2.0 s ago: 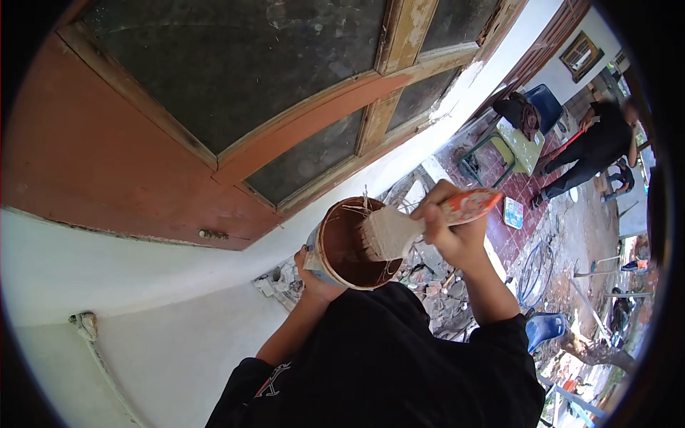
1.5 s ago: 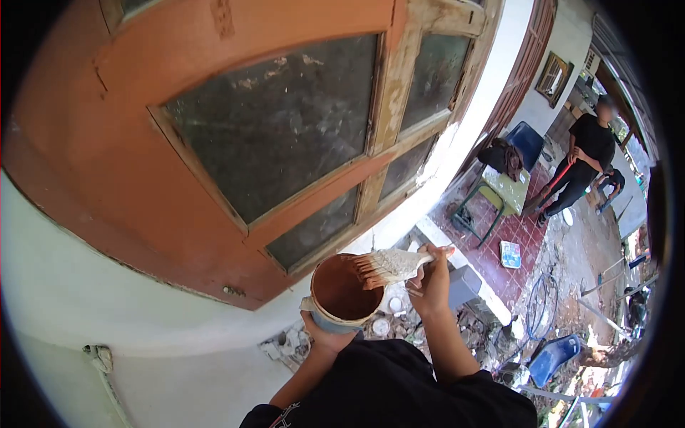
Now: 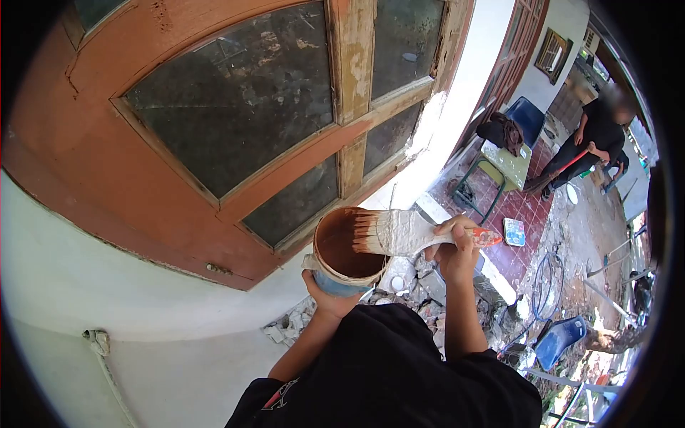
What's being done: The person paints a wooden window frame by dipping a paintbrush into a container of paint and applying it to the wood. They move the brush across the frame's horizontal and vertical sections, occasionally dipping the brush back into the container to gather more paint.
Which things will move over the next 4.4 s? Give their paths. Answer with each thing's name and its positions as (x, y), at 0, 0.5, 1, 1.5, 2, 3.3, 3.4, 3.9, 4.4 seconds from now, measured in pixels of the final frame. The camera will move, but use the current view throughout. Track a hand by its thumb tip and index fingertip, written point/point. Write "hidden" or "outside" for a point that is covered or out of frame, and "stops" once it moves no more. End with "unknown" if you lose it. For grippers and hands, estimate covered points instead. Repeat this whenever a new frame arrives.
white paintbrush with orange handle tip: (422, 233) (414, 202) (453, 86) outside outside (408, 86) (412, 99) (415, 52) (447, 74)
small blue and white tub of brown paint: (349, 251) (349, 252) (342, 256) (332, 259) (333, 256) (322, 267) stops
left hand: (302, 265)/(342, 243) (302, 266)/(343, 240) (300, 271)/(341, 248) (302, 273)/(333, 253) (296, 270)/(331, 249) (281, 280)/(324, 254) (282, 280)/(324, 254) (279, 281)/(323, 256) (284, 279)/(326, 255)
right hand: (456, 226)/(439, 233) (455, 201)/(439, 202) (495, 127)/(475, 101) (458, 10)/(424, 4) (477, 10)/(447, 3) (431, 94)/(411, 106) (434, 107)/(415, 120) (442, 66)/(422, 51) (483, 85)/(452, 67)

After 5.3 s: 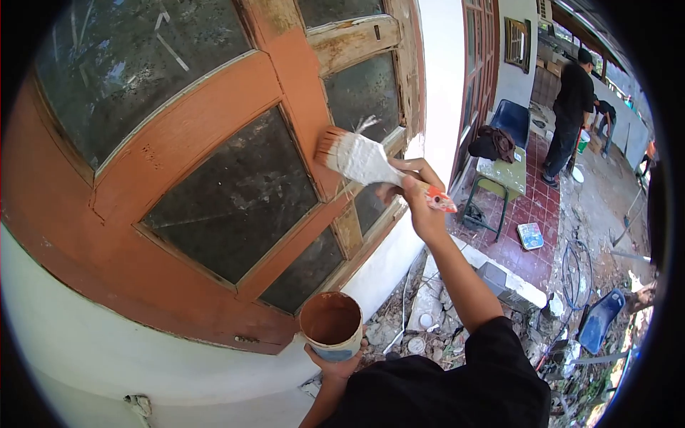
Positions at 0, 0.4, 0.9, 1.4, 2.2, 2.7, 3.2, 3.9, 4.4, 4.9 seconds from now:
white paintbrush with orange handle tip: (381, 168) (368, 208) (364, 220) (359, 226) (380, 228) (381, 222) (392, 223) (389, 204) (376, 223) (424, 173)
right hand: (408, 177)/(390, 168) (380, 212)/(372, 203) (378, 234)/(371, 216) (373, 239)/(368, 224) (389, 233)/(384, 220) (396, 226)/(388, 216) (406, 226)/(398, 218) (392, 221)/(390, 205) (386, 229)/(378, 218) (439, 177)/(428, 173)

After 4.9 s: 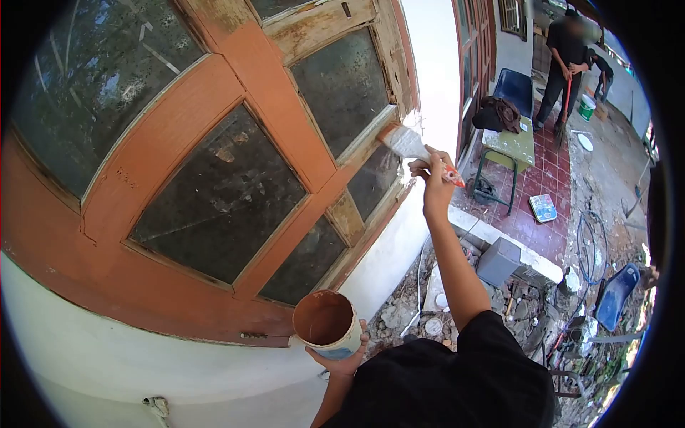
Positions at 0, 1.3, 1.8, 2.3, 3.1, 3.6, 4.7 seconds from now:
white paintbrush with orange handle tip: (417, 152) (414, 157) (370, 220) (403, 156) (389, 190) (417, 139) (431, 204)
small blue and white tub of brown paint: (326, 324) (329, 322) (326, 320) (328, 318) (339, 315) (331, 322) (320, 325)
left hand: (305, 343)/(340, 310) (306, 339)/(340, 308) (305, 337)/(338, 307) (304, 333)/(339, 303) (315, 327)/(350, 301) (309, 335)/(343, 308) (299, 346)/(331, 309)
right hand: (434, 155)/(422, 151) (431, 162)/(422, 159) (397, 215)/(384, 225) (426, 152)/(416, 157) (415, 182)/(405, 194) (435, 140)/(426, 145) (455, 205)/(439, 197)

